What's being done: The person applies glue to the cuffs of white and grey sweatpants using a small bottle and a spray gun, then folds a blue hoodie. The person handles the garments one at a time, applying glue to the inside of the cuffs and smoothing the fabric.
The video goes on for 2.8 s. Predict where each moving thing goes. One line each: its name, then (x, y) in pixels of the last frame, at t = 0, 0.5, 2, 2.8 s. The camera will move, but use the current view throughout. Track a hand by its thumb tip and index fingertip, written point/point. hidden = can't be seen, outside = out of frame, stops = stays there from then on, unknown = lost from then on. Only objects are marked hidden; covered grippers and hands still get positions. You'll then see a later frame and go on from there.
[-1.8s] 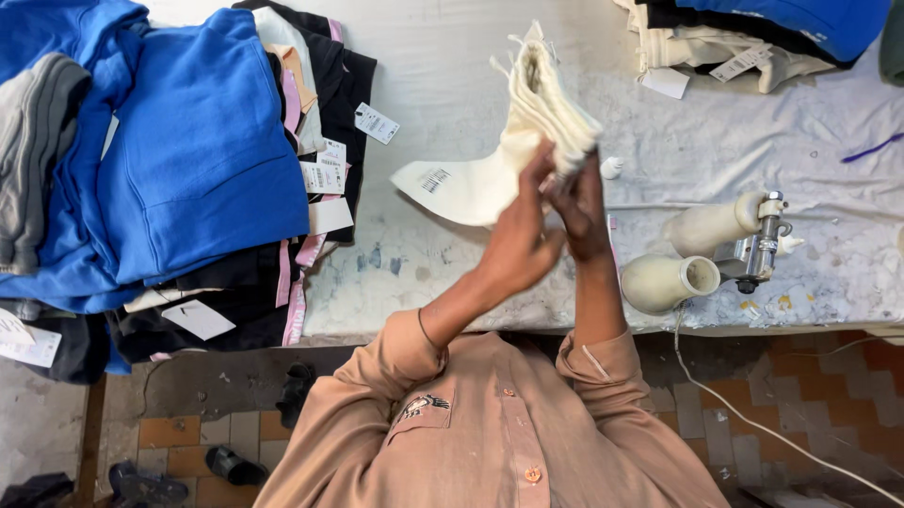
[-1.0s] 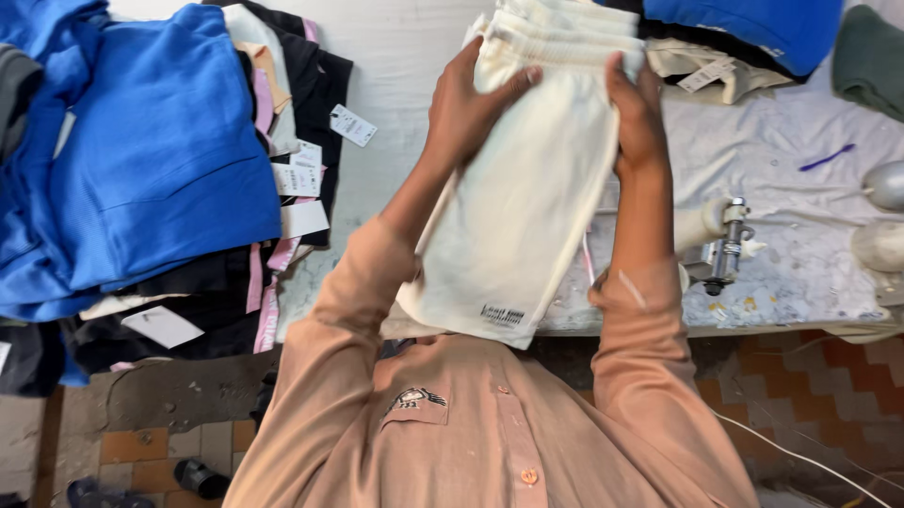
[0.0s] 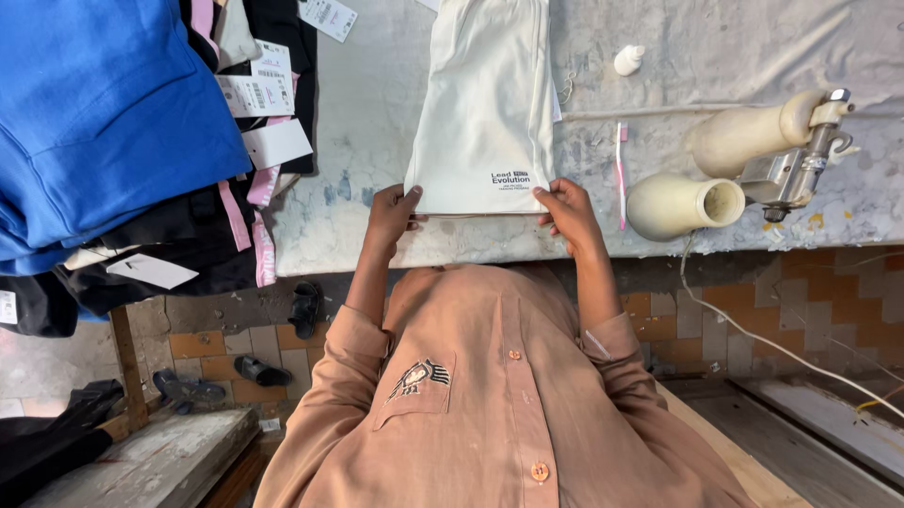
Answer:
white sweat shorts with printed logo: (484, 96) (488, 115) outside (528, 164)
right hand: (532, 189)/(538, 196) (554, 180)/(564, 184) outside/(726, 15) (563, 254)/(566, 248)

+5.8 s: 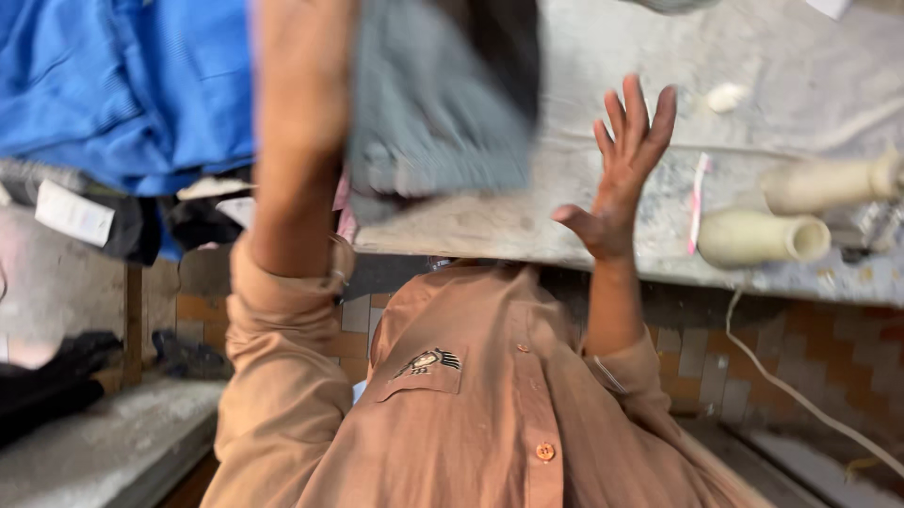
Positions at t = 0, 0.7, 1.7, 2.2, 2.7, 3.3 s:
grey sweatpants: hidden (558, 192) (579, 175) (630, 181) (614, 173) (602, 177)
right hand: (575, 206)/(663, 125) (655, 174)/(660, 171) (557, 201)/(568, 182) (853, 265)/(861, 243) (640, 286)/(638, 276) (644, 283)/(643, 288)

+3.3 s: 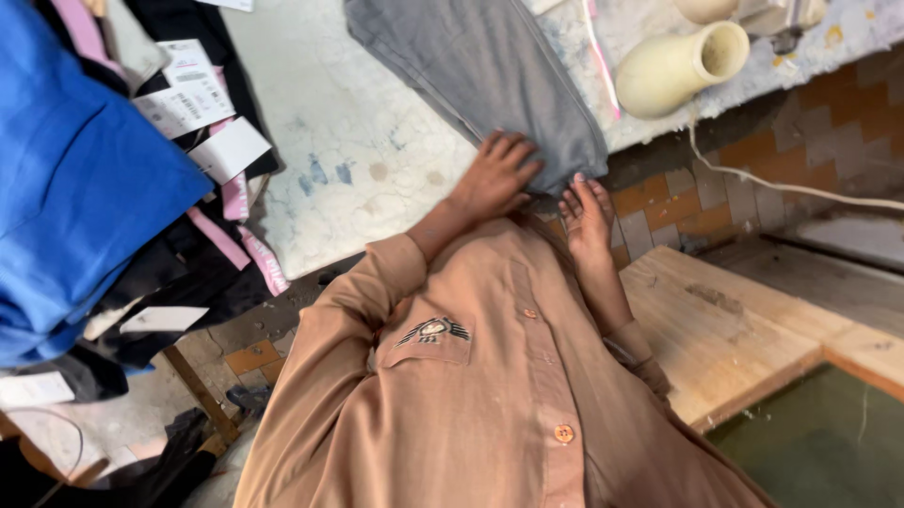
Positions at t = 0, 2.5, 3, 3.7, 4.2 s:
grey sweatpants: (487, 78) (442, 40) (425, 111) (400, 5) outside
left hand: (527, 200)/(541, 162) (442, 64)/(417, 10) (390, 248)/(383, 250) (342, 214)/(336, 229) (289, 49)/(280, 56)
right hand: (582, 169)/(586, 171) (574, 123)/(594, 109) (598, 146)/(602, 160) (582, 171)/(608, 194) outside

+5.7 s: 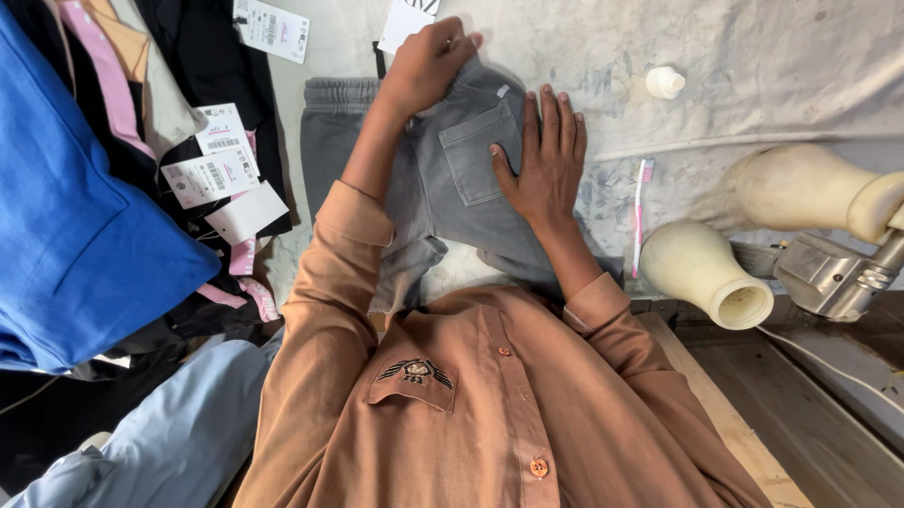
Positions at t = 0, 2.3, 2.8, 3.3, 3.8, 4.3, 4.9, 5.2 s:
grey sweatpants: (449, 205) (437, 97) (404, 81) (420, 33) (436, 140) (439, 137) (446, 112) (452, 129)
open cream plastic spray-gun jar: (703, 274) (703, 274) (703, 274) (703, 274) (703, 274) (701, 277) (490, 283) (472, 296)

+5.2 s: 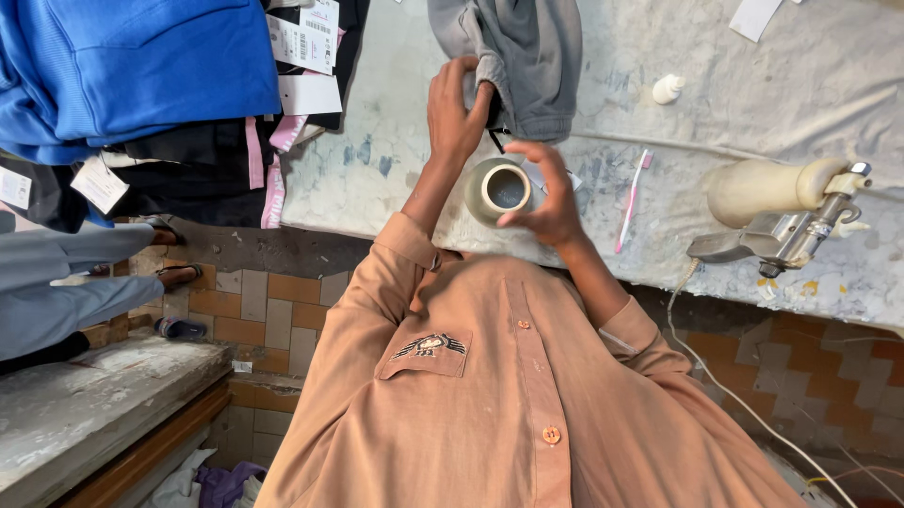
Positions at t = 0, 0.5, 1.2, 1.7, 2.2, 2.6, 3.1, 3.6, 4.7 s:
grey sweatpants: (511, 63) (534, 90) (502, 155) (496, 135) (491, 118) (485, 108) (488, 96) (490, 113) (500, 133)
left hand: (487, 77)/(475, 51) (464, 151)/(467, 149) (507, 239)/(472, 166) (535, 218)/(499, 156) (529, 217)/(516, 169) (531, 226)/(520, 164) (532, 224)/(519, 173) (530, 226)/(522, 164) (504, 231)/(500, 145)
right hand: (496, 201)/(514, 147) (575, 154)/(566, 148) (528, 240)/(545, 202) (499, 243)/(512, 162) (507, 187)/(494, 178) (503, 181)/(491, 171) (508, 170)/(508, 166) (569, 185)/(576, 179) (488, 242)/(522, 166)

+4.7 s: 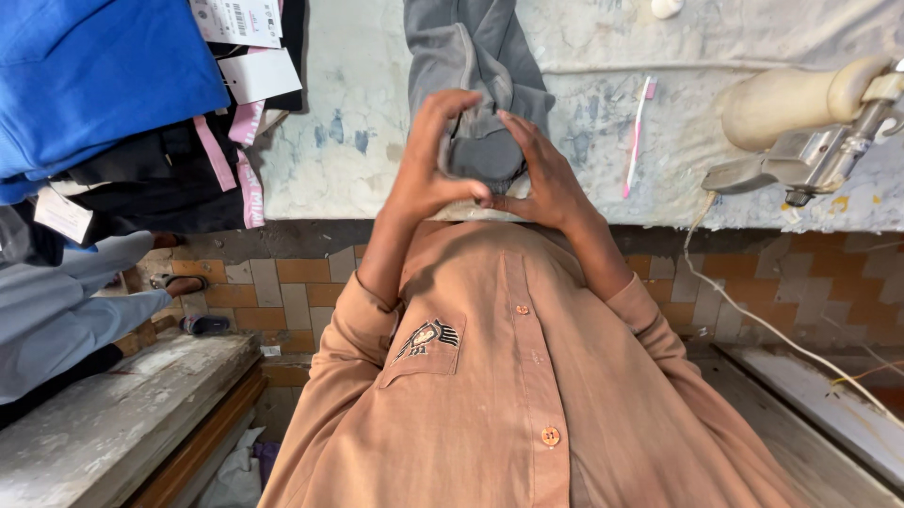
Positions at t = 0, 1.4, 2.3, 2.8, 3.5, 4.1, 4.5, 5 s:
grey sweatpants: (477, 82) (480, 9) (471, 82) (463, 79) stops
small white squeeze bottle: hidden hidden (893, 211) (529, 190) (516, 173) (649, 141) (548, 169) (520, 168)
left hand: (495, 196)/(479, 97) (502, 181)/(493, 130) (518, 190)/(507, 122) (516, 181)/(507, 120) stops
right hand: (483, 205)/(508, 116) (727, 231)/(713, 219) (862, 225)/(887, 212) (525, 199)/(539, 176) (509, 181)/(524, 157) (639, 164)/(657, 138) (555, 181)/(565, 155) (521, 179)/(526, 154)

